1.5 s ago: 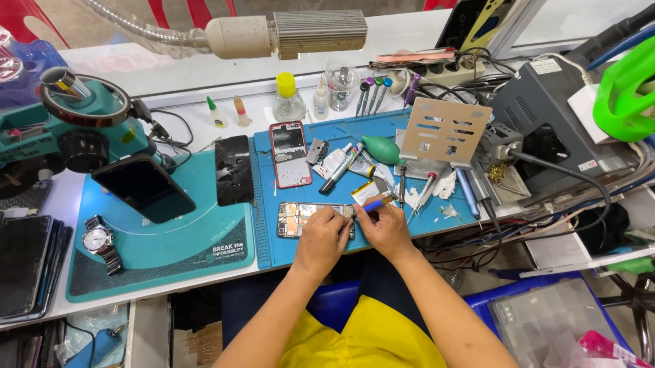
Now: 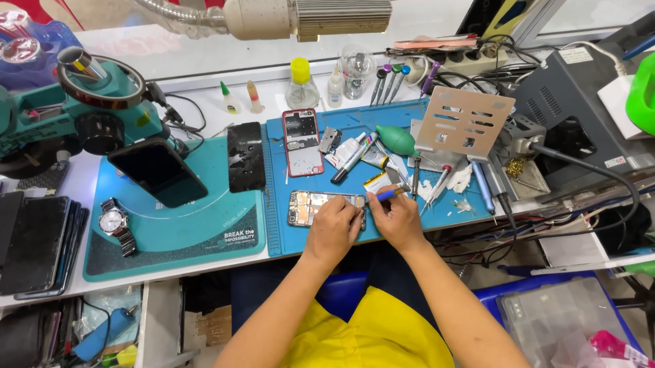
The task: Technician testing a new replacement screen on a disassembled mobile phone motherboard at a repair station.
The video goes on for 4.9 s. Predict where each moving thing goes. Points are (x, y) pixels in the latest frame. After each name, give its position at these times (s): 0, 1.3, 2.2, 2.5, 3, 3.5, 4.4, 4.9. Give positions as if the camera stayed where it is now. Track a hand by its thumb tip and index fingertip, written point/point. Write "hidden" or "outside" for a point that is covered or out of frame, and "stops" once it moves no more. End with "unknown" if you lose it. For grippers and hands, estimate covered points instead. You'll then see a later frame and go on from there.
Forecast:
blue-handled precision knife: (385, 196) (395, 196) (407, 177) (416, 184) (433, 197) stops
green rubber air blower: (396, 140) (396, 140) (396, 140) (382, 133) (385, 117) (412, 181) (380, 185) (387, 178)
left hand: (358, 211)/(354, 217) (358, 211)/(355, 216) (359, 213)/(358, 214) (359, 213)/(358, 209) (360, 214)/(360, 206) stops
right hand: (370, 194)/(377, 199) (377, 195)/(383, 200) (409, 164)/(425, 168) (392, 147)/(387, 129) (389, 131)/(393, 107) (463, 158)/(403, 171) (417, 148)/(370, 178) (418, 138)/(385, 172)

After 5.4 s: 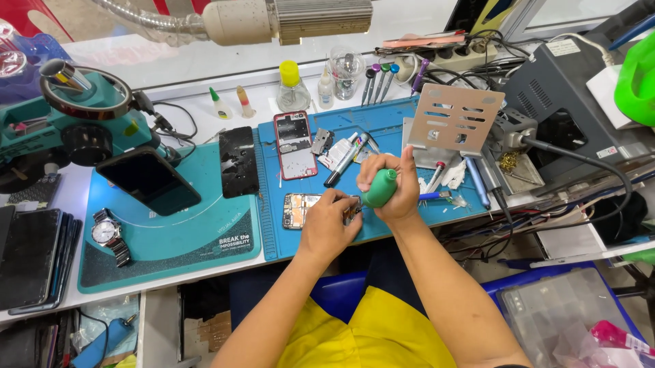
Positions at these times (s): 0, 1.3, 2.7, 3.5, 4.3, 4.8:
green rubber air blower: (381, 189) (380, 183) (381, 182) (375, 185) (379, 182) (391, 180)
right hand: (411, 147)/(372, 184) (416, 142)/(377, 177) (414, 139)/(380, 177) (415, 142)/(368, 176) (418, 136)/(373, 171) (430, 137)/(393, 174)

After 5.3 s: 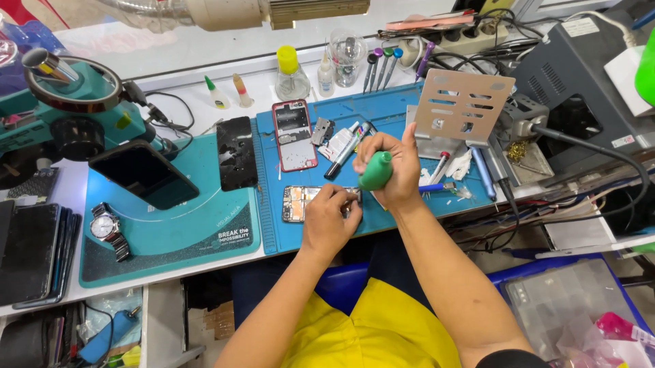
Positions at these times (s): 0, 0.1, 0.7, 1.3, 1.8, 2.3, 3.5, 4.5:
green rubber air blower: (376, 172) (377, 178) (383, 185) (386, 183) (383, 181) (390, 178) (391, 172) (344, 101)
left hand: (353, 203)/(355, 201) (355, 202)/(356, 200) (376, 228)/(367, 207) (362, 207)/(355, 203) (362, 206)/(357, 203) (361, 204)/(355, 199) (361, 203)/(354, 210) (359, 258)/(347, 282)
right hand: (416, 124)/(373, 163) (414, 127)/(377, 166) (427, 132)/(378, 174) (424, 129)/(386, 172) (425, 128)/(378, 167) (427, 126)/(392, 167) (431, 124)/(394, 163) (339, 230)/(346, 198)

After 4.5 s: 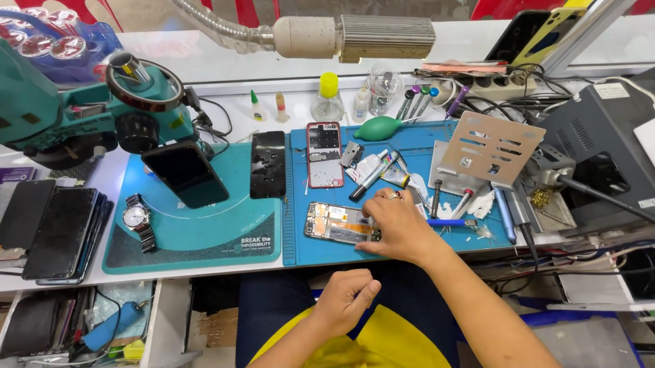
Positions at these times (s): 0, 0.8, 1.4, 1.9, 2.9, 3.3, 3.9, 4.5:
disassembled phone: (343, 225) (314, 206) (329, 200) (335, 197) (341, 200) (330, 205) (335, 212) (338, 201)
left hand: (379, 280)/(363, 303) (324, 206)/(322, 191) (336, 203)/(338, 188) (342, 200)/(345, 190) (350, 205)/(352, 187) (343, 207)/(332, 180) (351, 217)/(324, 180) (355, 214)/(345, 179)
right hand: (358, 251)/(369, 221) (360, 237)/(368, 206) (386, 218)/(379, 222) (390, 218)/(381, 224) (403, 221)/(389, 227) (406, 215)/(401, 212) (395, 208)/(396, 208) (391, 209)/(390, 195)

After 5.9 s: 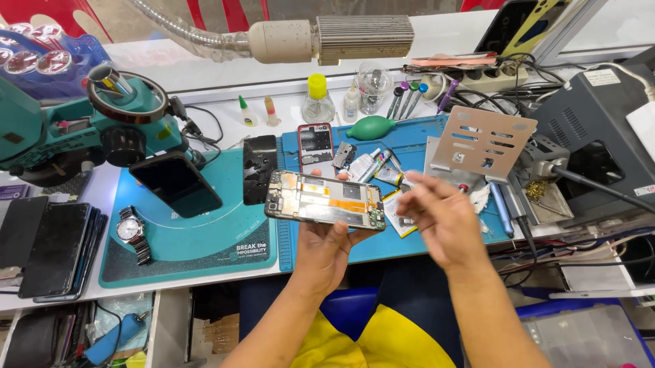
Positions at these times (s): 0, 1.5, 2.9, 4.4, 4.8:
disassembled phone: (325, 201) (333, 207) (306, 192) (274, 223) (273, 219)
left hand: (345, 222)/(316, 172) (346, 225)/(329, 184) (305, 209)/(303, 185) (274, 234)/(270, 211) (273, 232)/(263, 208)
right hand: (418, 191)/(411, 175) (382, 222)/(386, 214) unknown

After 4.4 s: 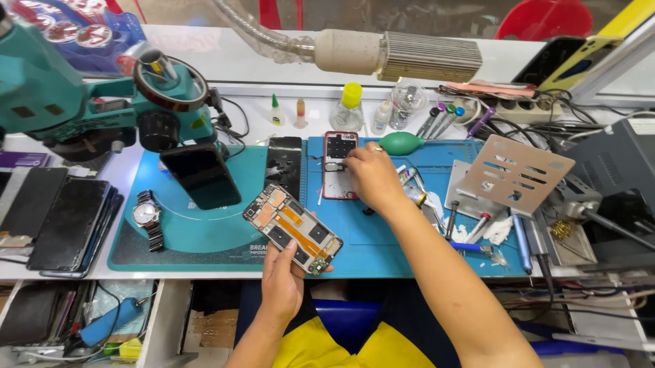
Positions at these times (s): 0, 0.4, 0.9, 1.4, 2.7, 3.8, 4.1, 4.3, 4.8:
disassembled phone: (293, 230) (292, 227) (308, 226) (323, 215) (285, 196) (281, 180) (281, 180) (279, 180) (337, 184)
small black and silver phone component: (336, 167) (334, 165) (341, 160) (399, 157) (348, 200) (340, 186) (364, 241) stops
metal tweezers: (445, 237) (445, 237) (445, 237) (445, 237) (445, 237) (445, 237) (445, 237) (427, 211) (427, 218)
left hand: (292, 242)/(289, 217) (292, 240)/(283, 213) (309, 240)/(308, 217) (341, 236)/(326, 209) (344, 213)/(289, 190) (334, 194)/(284, 174) (326, 197)/(283, 176) (318, 198)/(280, 173) (343, 197)/(335, 177)
right hand: (353, 167)/(347, 164) (353, 170)/(344, 170) (355, 168)/(353, 172) (404, 165)/(411, 145) (354, 195)/(354, 186) (347, 175)/(344, 172) (365, 223)/(361, 218) (415, 213)/(414, 209) (423, 227)/(428, 229)

